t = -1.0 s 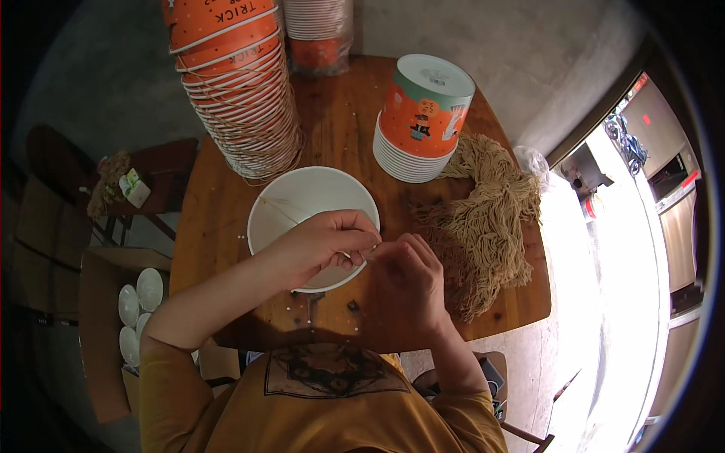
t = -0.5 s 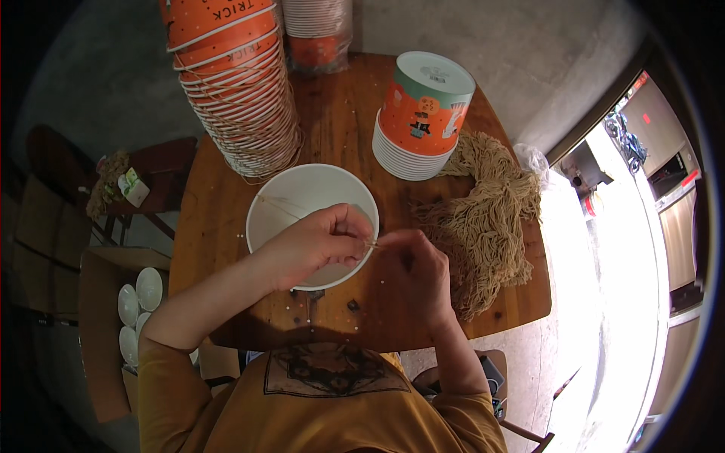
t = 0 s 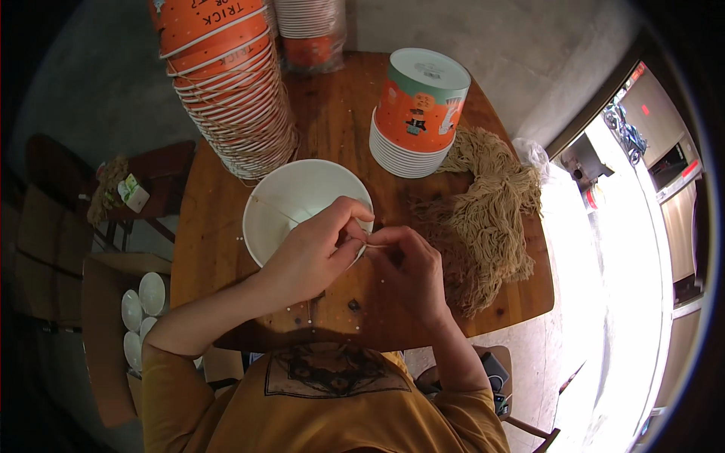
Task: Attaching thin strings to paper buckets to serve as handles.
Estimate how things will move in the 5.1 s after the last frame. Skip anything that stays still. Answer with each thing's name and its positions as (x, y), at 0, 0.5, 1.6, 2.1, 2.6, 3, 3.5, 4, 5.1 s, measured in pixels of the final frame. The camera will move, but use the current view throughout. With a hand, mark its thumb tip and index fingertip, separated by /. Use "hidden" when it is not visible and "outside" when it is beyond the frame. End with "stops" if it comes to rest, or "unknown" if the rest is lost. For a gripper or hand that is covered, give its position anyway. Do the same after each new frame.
thin tan string: (367, 242) (307, 225) (363, 240) (362, 235) (359, 237) (357, 240) (358, 238) (358, 235) (364, 240)
left hand: (356, 245)/(363, 221) (354, 252)/(382, 218) (356, 242)/(352, 235) (353, 240)/(360, 228) (352, 242)/(357, 229) (351, 242)/(347, 232) (352, 242)/(354, 208) (353, 236)/(351, 203) (350, 243)/(350, 236)

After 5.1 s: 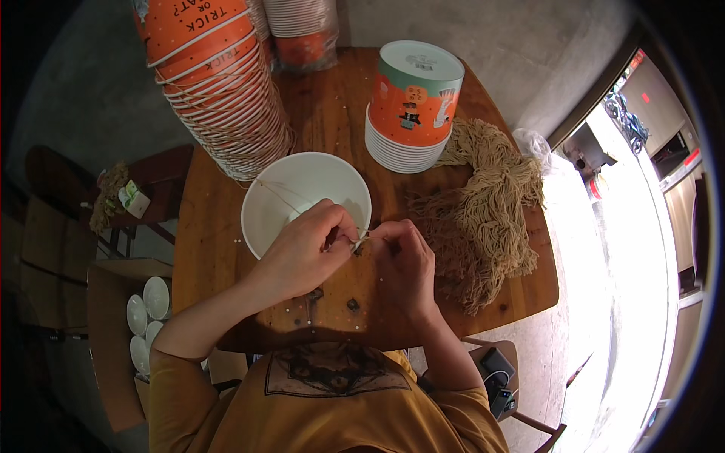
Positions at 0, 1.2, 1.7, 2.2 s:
paper bucket with white interior: (306, 210) (308, 209) (334, 221) (323, 213)
thin tan string: (359, 239) (363, 235) (327, 250) (346, 188)
left hand: (345, 243)/(345, 236) (345, 244)/(336, 238) (303, 276)/(301, 264) (301, 258)/(293, 257)
right hand: (374, 242)/(380, 237) (386, 253)/(384, 249) (347, 238)/(341, 231) (334, 221)/(340, 218)

